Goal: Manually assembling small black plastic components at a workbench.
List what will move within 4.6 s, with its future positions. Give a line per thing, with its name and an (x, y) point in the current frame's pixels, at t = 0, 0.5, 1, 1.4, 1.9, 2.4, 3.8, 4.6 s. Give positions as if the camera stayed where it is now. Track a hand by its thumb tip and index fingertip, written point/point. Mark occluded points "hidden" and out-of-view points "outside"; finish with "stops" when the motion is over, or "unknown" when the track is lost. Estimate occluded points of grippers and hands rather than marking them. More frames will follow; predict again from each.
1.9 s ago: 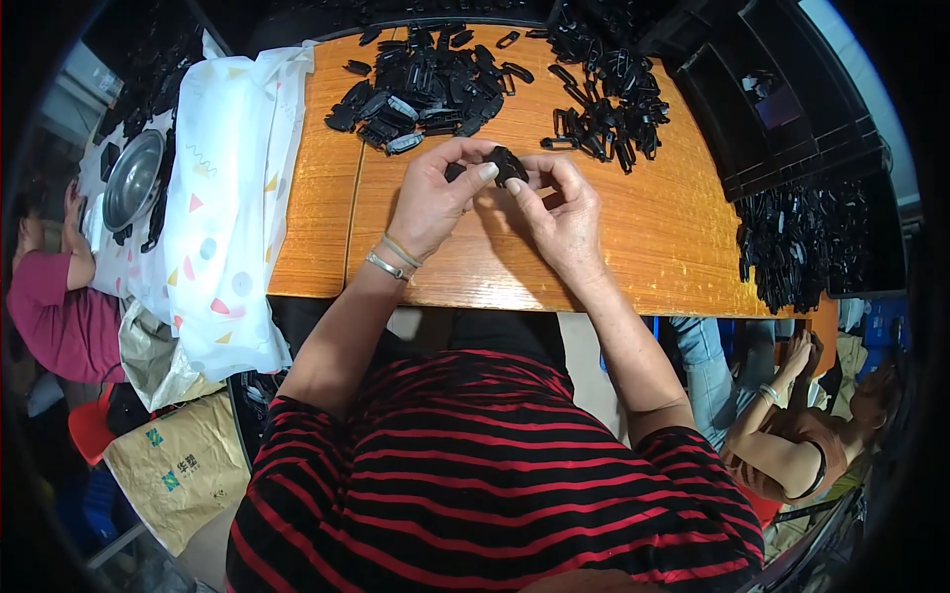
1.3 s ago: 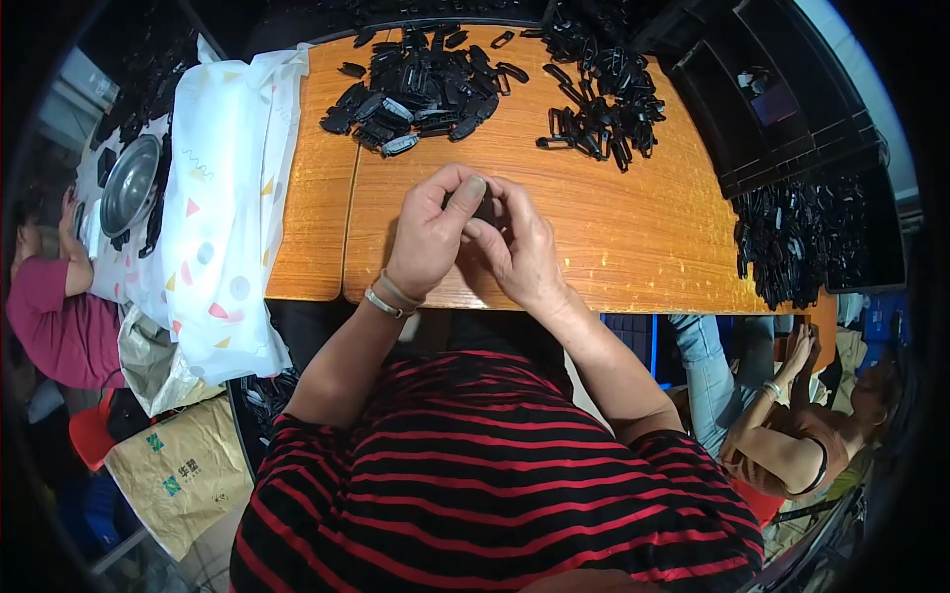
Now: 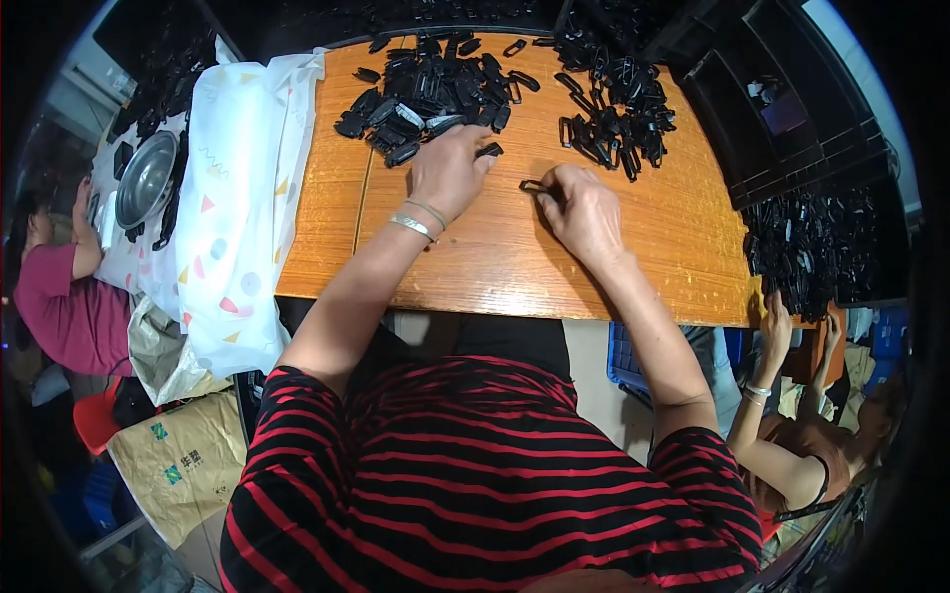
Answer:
black plastic shell: (488, 150) (498, 167) (497, 171) (502, 194) (470, 227) (264, 368) hidden hidden
black plastic oval frame: (537, 188) (518, 168) (506, 176) (504, 198) (469, 234) (263, 367) hidden hidden
black plastic oval frame: (566, 132) (566, 132) (566, 132) (566, 132) (566, 132) (559, 126) (431, 170) (421, 186)
left hand: (486, 154)/(483, 134) (492, 166)/(496, 154) (493, 184)/(494, 160) (497, 199)/(508, 180) (455, 204)/(476, 206) (273, 362)/(268, 354) (431, 192)/(434, 172) (425, 193)/(432, 164)
right hand: (546, 192)/(553, 179) (516, 183)/(521, 163) (508, 193)/(516, 175) (500, 209)/(520, 172) (458, 241)/(459, 191) (574, 140)/(563, 123) (446, 181)/(448, 165) (449, 204)/(451, 186)

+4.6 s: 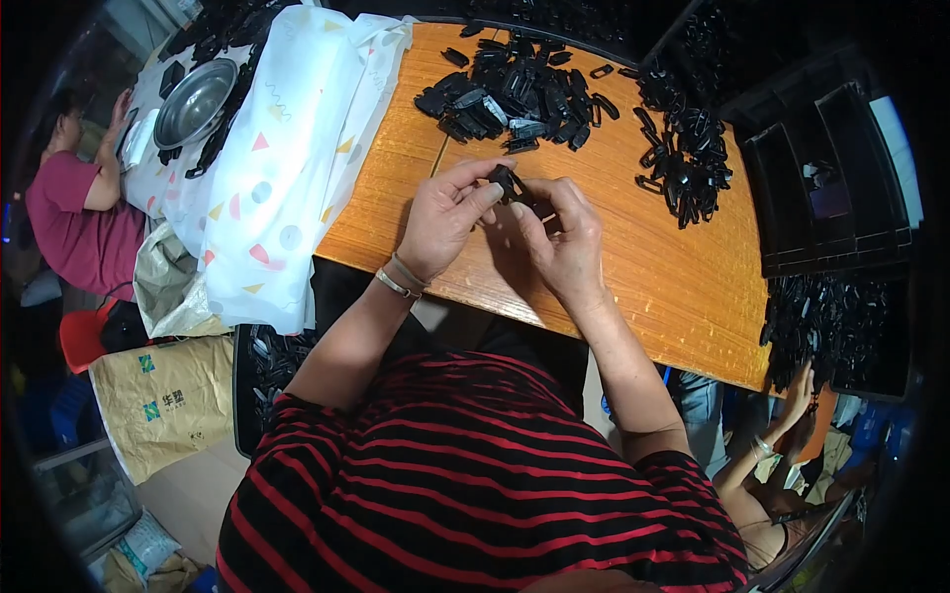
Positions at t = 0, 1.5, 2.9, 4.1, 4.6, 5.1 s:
black plastic shell: hidden hidden (541, 200) (530, 213) (516, 239) (389, 300)
black plastic oval frame: hidden hidden (569, 197) (537, 216) (523, 241) (389, 300)
left hand: (498, 190)/(508, 163) (471, 128)/(468, 116) (530, 200)/(538, 189) (528, 220)/(535, 193) (526, 237)/(535, 230) (377, 284)/(383, 295)
right hand: (518, 206)/(524, 189) (666, 205)/(664, 186) (560, 208)/(564, 176) (535, 231)/(547, 203) (507, 253)/(526, 208) (422, 302)/(416, 256)

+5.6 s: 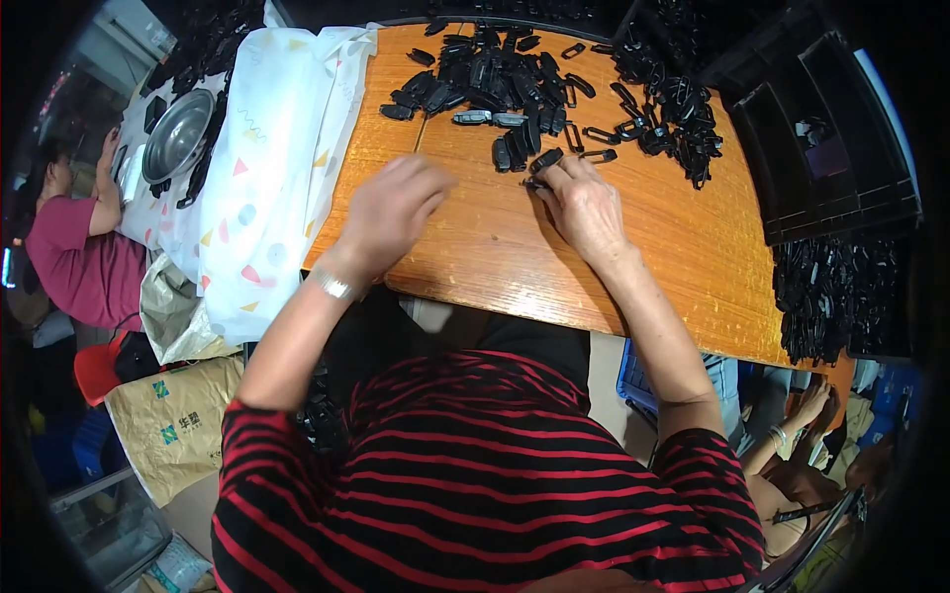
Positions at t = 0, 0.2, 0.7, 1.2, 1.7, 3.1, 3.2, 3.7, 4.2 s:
black plastic shell: hidden hidden (500, 167) (494, 167) (510, 181) (490, 207) hidden hidden hidden
black plastic oval frame: (536, 184) (538, 205) (548, 230) (546, 231) (537, 190) (490, 207) hidden hidden hidden
black plastic shell: hidden hidden hidden hidden (501, 154) (501, 154) (501, 154) (505, 154) (540, 186)
black plastic oval frame: (598, 156) (598, 156) (598, 156) (598, 156) (598, 156) (598, 156) (598, 156) (591, 176) (547, 185)
left hand: (439, 196)/(445, 182) (492, 161)/(502, 147) (495, 167)/(499, 155) (485, 173)/(491, 154) (502, 185)/(507, 165) (495, 173)/(501, 197) (490, 152)/(487, 173) (514, 160)/(492, 155) (531, 194)/(535, 180)
right hand: (548, 191)/(547, 174) (550, 209)/(549, 196) (561, 237)/(560, 218) (560, 241)/(560, 220) (537, 208)/(546, 189) (528, 221)/(536, 199) (576, 187)/(582, 172) (595, 182)/(599, 170) (558, 173)/(554, 176)

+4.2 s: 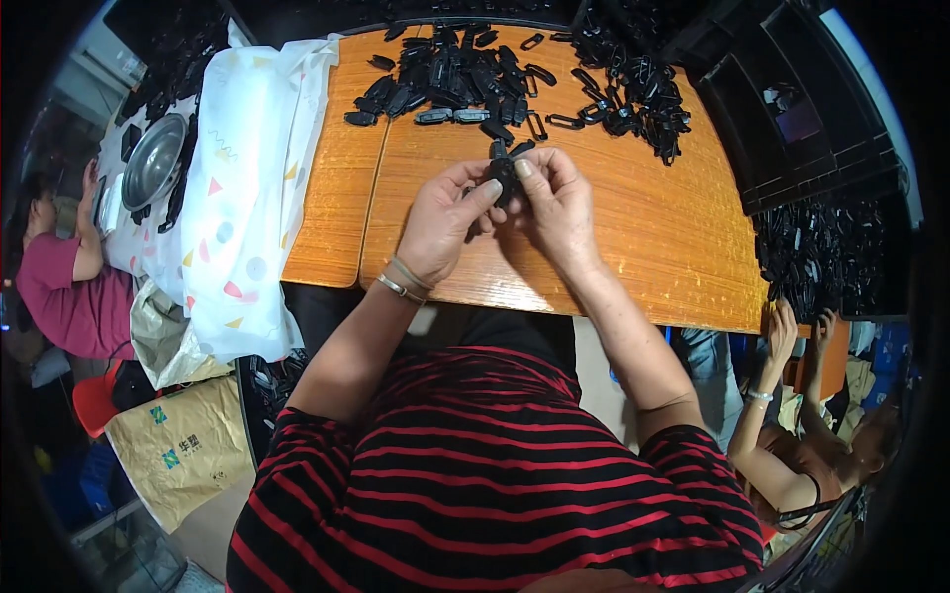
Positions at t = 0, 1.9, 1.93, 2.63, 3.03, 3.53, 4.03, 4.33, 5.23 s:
black plastic shell: (502, 178) (471, 217) (474, 219) hidden hidden hidden hidden hidden hidden
black plastic oval frame: (509, 176) (478, 218) (480, 220) hidden hidden hidden hidden hidden hidden
black plastic shell: (497, 150) (497, 150) (497, 150) (504, 163) (497, 165) (478, 178) (467, 187) (456, 227) hidden
black plastic oval frame: (536, 125) (536, 125) (536, 125) (536, 128) (520, 153) (504, 175) (481, 189) (468, 224) hidden
left hand: (495, 187)/(498, 173) (466, 187)/(486, 211) (467, 186)/(486, 211) (497, 162)/(498, 150) (498, 172)/(497, 159) (477, 183)/(481, 168) (479, 199)/(481, 172) (453, 200)/(476, 199) (456, 204)/(452, 181)
right hand: (520, 163)/(516, 166) (454, 231)/(477, 192) (455, 231)/(478, 192) (536, 127)/(546, 119) (533, 170)/(537, 148) (505, 188)/(508, 167) (488, 208)/(490, 180) (455, 238)/(469, 190) (567, 130)/(568, 113)

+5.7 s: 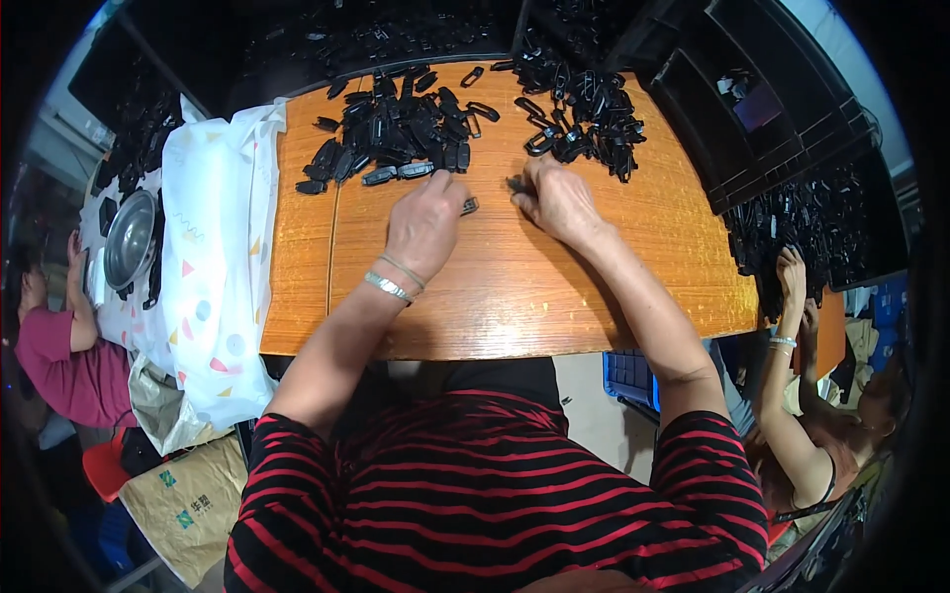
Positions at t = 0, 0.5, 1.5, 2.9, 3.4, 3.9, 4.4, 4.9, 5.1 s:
black plastic oval frame: (518, 185) (509, 219) (474, 218) hidden hidden hidden hidden hidden hidden
pile of black plastic oval frames: (588, 119) (588, 119) (588, 119) (580, 112) (571, 126) (555, 131) (551, 132) (550, 142) (542, 144)
left hand: (454, 202)/(458, 199) (453, 219)/(453, 200) (461, 224)/(465, 205) (408, 182)/(420, 209) (408, 185)/(420, 212) stops
right hand: (520, 197)/(532, 185) (519, 228)/(516, 210) (484, 228)/(484, 204) (597, 85)/(621, 78) (564, 102)/(587, 93) (602, 88)/(627, 74) (574, 108)/(581, 87) (533, 48)/(528, 34) (524, 57)/(520, 42)

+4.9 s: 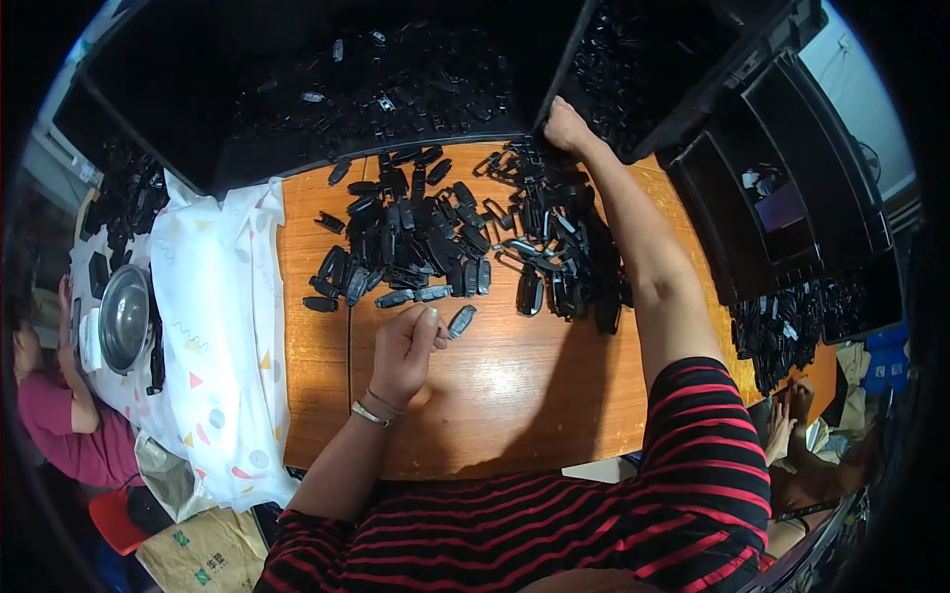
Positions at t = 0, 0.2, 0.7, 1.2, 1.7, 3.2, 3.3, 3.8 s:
left hand: (429, 310)/(439, 338) (422, 312)/(434, 339) (427, 310)/(439, 337) (429, 323)/(435, 347) (434, 316)/(440, 342) (413, 322)/(421, 345) (419, 320)/(426, 344) (419, 283)/(431, 309)
right hand: (538, 116)/(532, 98) (527, 127)/(523, 106) (543, 154)/(545, 132) (590, 51)/(615, 39) (562, 81)/(585, 82) (515, 84)/(523, 76) (526, 86)/(534, 75) (543, 168)/(546, 140)

